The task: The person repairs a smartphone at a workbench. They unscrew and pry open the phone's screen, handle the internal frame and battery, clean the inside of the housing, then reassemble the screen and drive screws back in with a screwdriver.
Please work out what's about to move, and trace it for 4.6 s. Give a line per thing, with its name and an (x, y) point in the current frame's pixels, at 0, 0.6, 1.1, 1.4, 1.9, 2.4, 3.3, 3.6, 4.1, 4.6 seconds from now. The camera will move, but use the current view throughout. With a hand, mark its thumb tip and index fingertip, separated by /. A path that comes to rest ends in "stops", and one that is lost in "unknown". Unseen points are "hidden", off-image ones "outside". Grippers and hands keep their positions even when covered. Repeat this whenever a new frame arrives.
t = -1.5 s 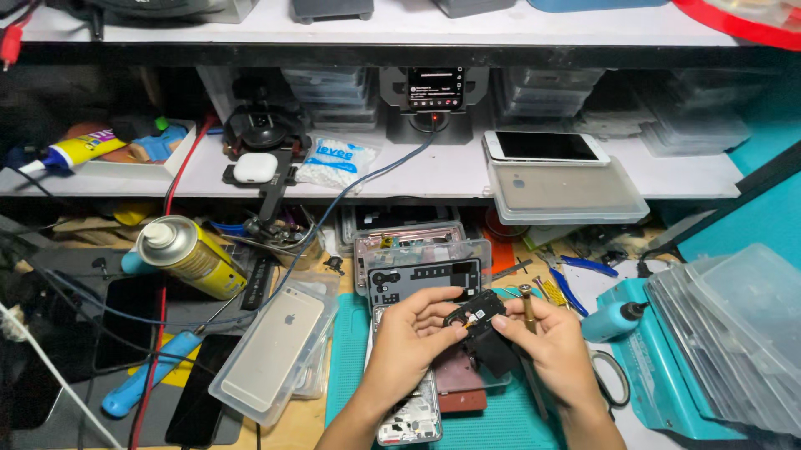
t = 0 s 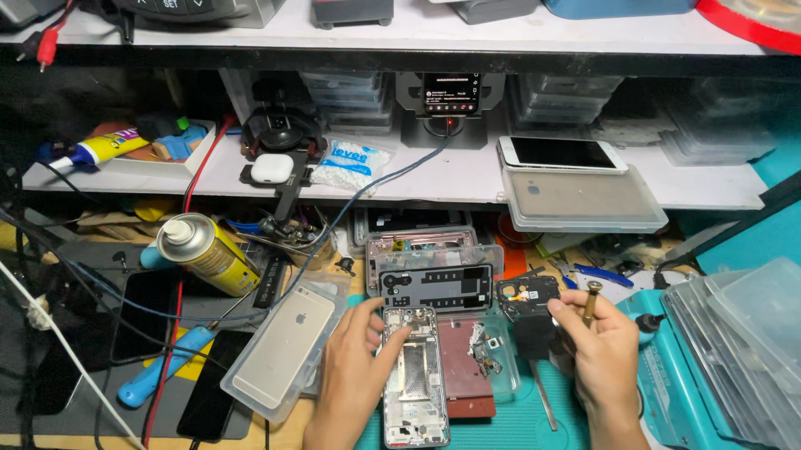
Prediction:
opened phone frame: (413, 376) (397, 378) (367, 362) (351, 350) (408, 345) (439, 351) (456, 375) (455, 370) (452, 370) (439, 361)
black motherboard cover with flap: (531, 311) (524, 338) (454, 357) (409, 360) hidden hidden hidden hidden hidden hidden
brass precision screwdriver: (589, 304) (567, 310) (498, 325) (458, 335) (541, 320) (503, 335) (502, 330) (508, 333) (483, 356) (510, 333)
small camera module: (493, 342) (493, 342) (493, 342) (493, 342) (493, 342) (493, 345) (466, 339) (466, 332) (453, 329) (441, 325)
left hand: (407, 332)/(382, 298) (382, 345)/(375, 324) (346, 326)/(347, 302) (324, 319)/(328, 294) (393, 317)/(383, 282) (429, 330)/(399, 272) (459, 351)/(462, 333) (458, 345)/(457, 333) (456, 345)/(454, 336) (436, 336)/(440, 321)
right hand: (554, 305)/(558, 296) (541, 317)/(535, 303) (473, 337)/(472, 327) (434, 344)/(433, 335) (515, 319)/(528, 330) (506, 349)/(500, 329) (482, 347)/(474, 334) (480, 347)/(477, 328) (484, 357)/(471, 337) (503, 343)/(502, 329)

